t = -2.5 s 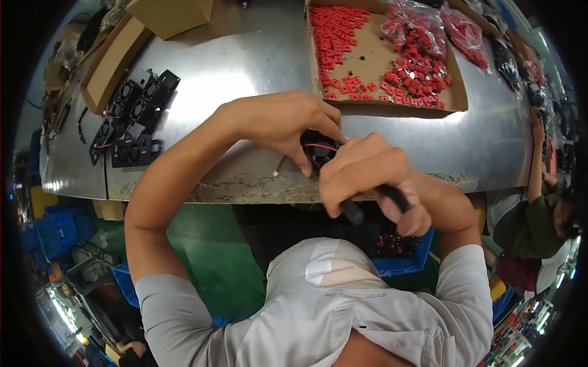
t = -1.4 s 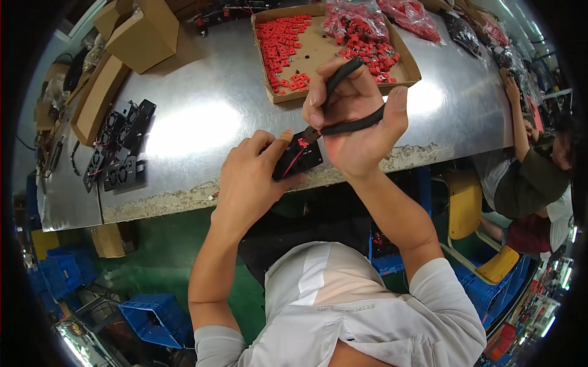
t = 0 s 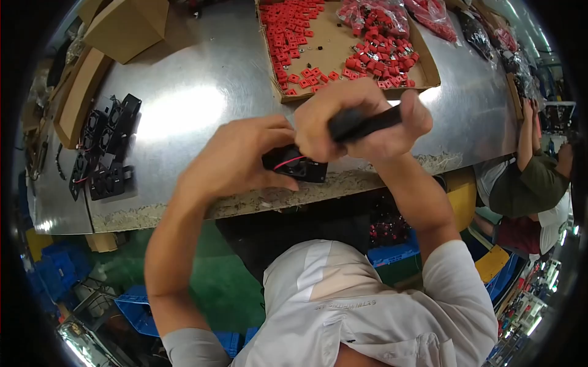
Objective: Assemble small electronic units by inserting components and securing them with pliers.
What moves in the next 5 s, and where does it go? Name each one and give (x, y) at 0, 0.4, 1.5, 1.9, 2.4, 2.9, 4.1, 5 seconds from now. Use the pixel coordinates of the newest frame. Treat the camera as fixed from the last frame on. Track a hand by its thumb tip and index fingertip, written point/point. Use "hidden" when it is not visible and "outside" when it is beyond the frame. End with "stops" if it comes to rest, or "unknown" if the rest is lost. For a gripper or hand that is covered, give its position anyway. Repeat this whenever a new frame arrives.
black-handled pliers: (354, 127) (381, 128) (358, 128) (359, 138) (294, 150) (369, 121) (382, 151) (343, 100)
black dual-fan panel: (296, 163) (300, 159) (307, 164) (305, 165) (315, 167) (315, 170) (315, 164) (318, 165)
left hand: (293, 187)/(298, 143) (291, 186)/(308, 140) (302, 189)/(304, 140) (300, 186)/(307, 141) (291, 186)/(305, 149) (310, 190)/(307, 144) (315, 186)/(304, 139) (308, 180)/(306, 137)
right hand: (432, 88)/(319, 143) (493, 129)/(356, 106) (463, 122)/(337, 101) (461, 154)/(328, 137) (391, 140)/(271, 164) (481, 125)/(371, 73) (480, 190)/(390, 109) (430, 102)/(341, 88)

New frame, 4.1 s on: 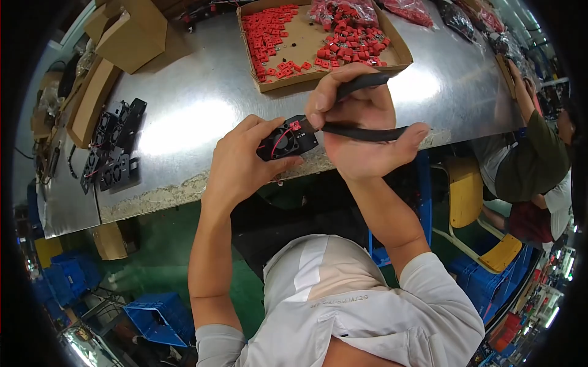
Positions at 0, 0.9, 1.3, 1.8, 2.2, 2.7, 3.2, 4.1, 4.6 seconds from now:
black-handled pliers: (354, 124) (312, 83) (307, 100) (355, 99) stops
black dual-fan panel: (288, 139) (293, 140) (262, 135) (357, 104) (479, 98) (522, 116) (522, 116) hidden hidden
left hand: (295, 164)/(282, 122) (291, 161)/(284, 120) (260, 156)/(241, 118) (326, 127)/(329, 71) (263, 143)/(254, 103) (389, 187)/(400, 176) (399, 207)/(407, 211) (162, 170)/(157, 138) (123, 187)/(117, 157)
right hand: (445, 131)/(333, 70) (365, 55)/(296, 65) (299, 106)/(304, 61) (346, 107)/(340, 84) (484, 103)/(481, 103) (478, 63)/(475, 50) (492, 20)/(494, 10) (347, 48)/(340, 33) (339, 146)/(330, 132)

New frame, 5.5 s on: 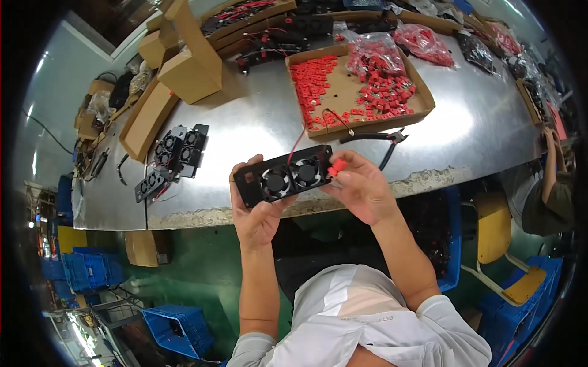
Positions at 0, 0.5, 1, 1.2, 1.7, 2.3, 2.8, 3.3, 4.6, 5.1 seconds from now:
black dual-fan panel: (284, 176) (305, 189) (295, 171) (298, 179) (295, 188) (294, 188) (312, 188) (317, 180) stops
red socket connector: (337, 167) (329, 182) (297, 229) (312, 211) (348, 168) (304, 165) (325, 172) stops
left hand: (267, 205)/(242, 162) (306, 209)/(307, 171) (284, 189)/(293, 151) (292, 184)/(298, 162) (302, 202)/(294, 159) (284, 199)/(289, 160) (318, 208)/(308, 161) (316, 200)/(319, 166) stops
right hand: (343, 176)/(334, 155) (332, 188)/(321, 176) (306, 230)/(295, 226) (303, 244)/(293, 242) (350, 180)/(346, 160) (314, 173)/(310, 158) (326, 181)/(326, 163) (338, 176)/(333, 163) (335, 177)/(333, 166) (337, 153)/(329, 140)

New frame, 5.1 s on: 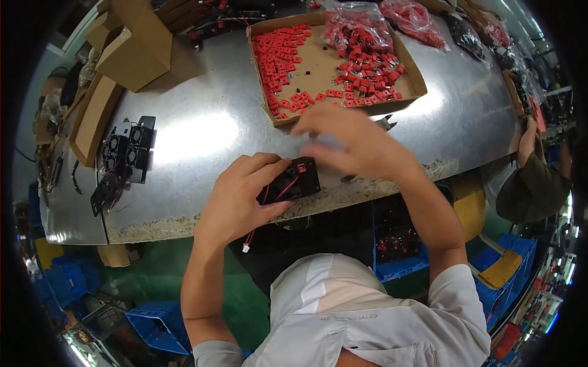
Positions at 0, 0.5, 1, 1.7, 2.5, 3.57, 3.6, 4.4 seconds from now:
black-handled pliers: (379, 128) (379, 128) (379, 128) (379, 128) (395, 138) (345, 149) (338, 150) (350, 155)
red square connector cap: hidden hidden (326, 149) (303, 166) stops
right hand: (312, 145)/(303, 129) (302, 93)/(298, 86) (330, 152)/(328, 140) (307, 171)/(308, 158) (412, 129)/(371, 103) (424, 114)/(320, 125) (423, 119)/(319, 128) (436, 140)/(338, 109)

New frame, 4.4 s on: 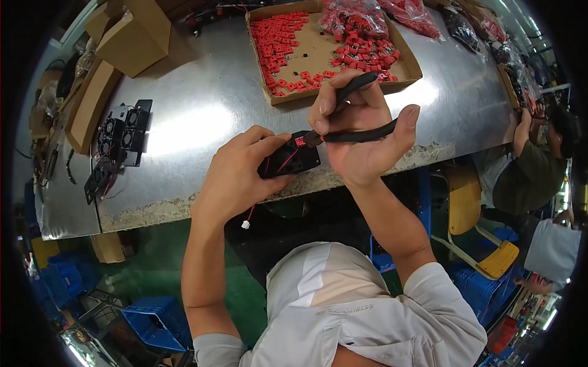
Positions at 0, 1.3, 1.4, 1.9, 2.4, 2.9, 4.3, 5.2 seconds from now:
black-handled pliers: (347, 124) (346, 123) (346, 123) (346, 123) (339, 120) (334, 118) (392, 178) (338, 113)
right hand: (431, 110)/(334, 80) (431, 108)/(329, 78) (432, 108)/(329, 78) (432, 108)/(329, 76) (417, 105)/(317, 83) (409, 103)/(312, 88) (468, 182)/(394, 158) (422, 90)/(316, 73)

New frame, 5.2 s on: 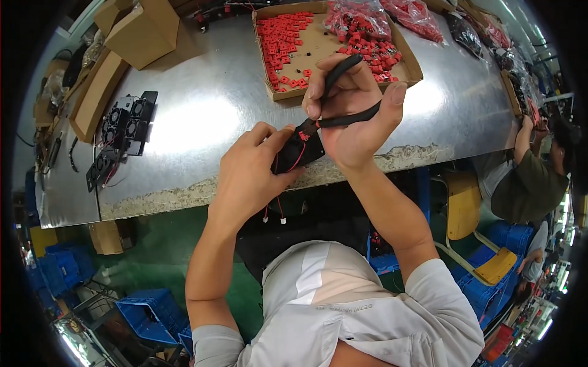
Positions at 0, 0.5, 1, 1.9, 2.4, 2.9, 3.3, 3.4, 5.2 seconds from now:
black-handled pliers: (336, 108) (322, 108) (318, 112) (341, 107) (362, 148) (358, 133) (354, 133) (350, 135) (371, 126)
black dual-fan panel: (297, 150) (294, 150) (295, 163) (300, 150) (300, 147) (295, 144) (296, 144) (294, 146) (483, 107)
left hand: (294, 173)/(290, 128) (296, 171)/(290, 129) (280, 166)/(290, 133) (294, 172)/(294, 129) (298, 166)/(293, 125) (294, 165)/(291, 124) (293, 165)/(293, 124) (295, 167)/(292, 127) (203, 158)/(191, 132)
right hand: (417, 86)/(316, 69) (391, 81)/(300, 79) (354, 61)/(288, 132) (425, 82)/(322, 64) (438, 179)/(347, 120) (447, 152)/(350, 89) (439, 149)/(339, 93) (439, 146)/(336, 96) (490, 116)/(501, 117)

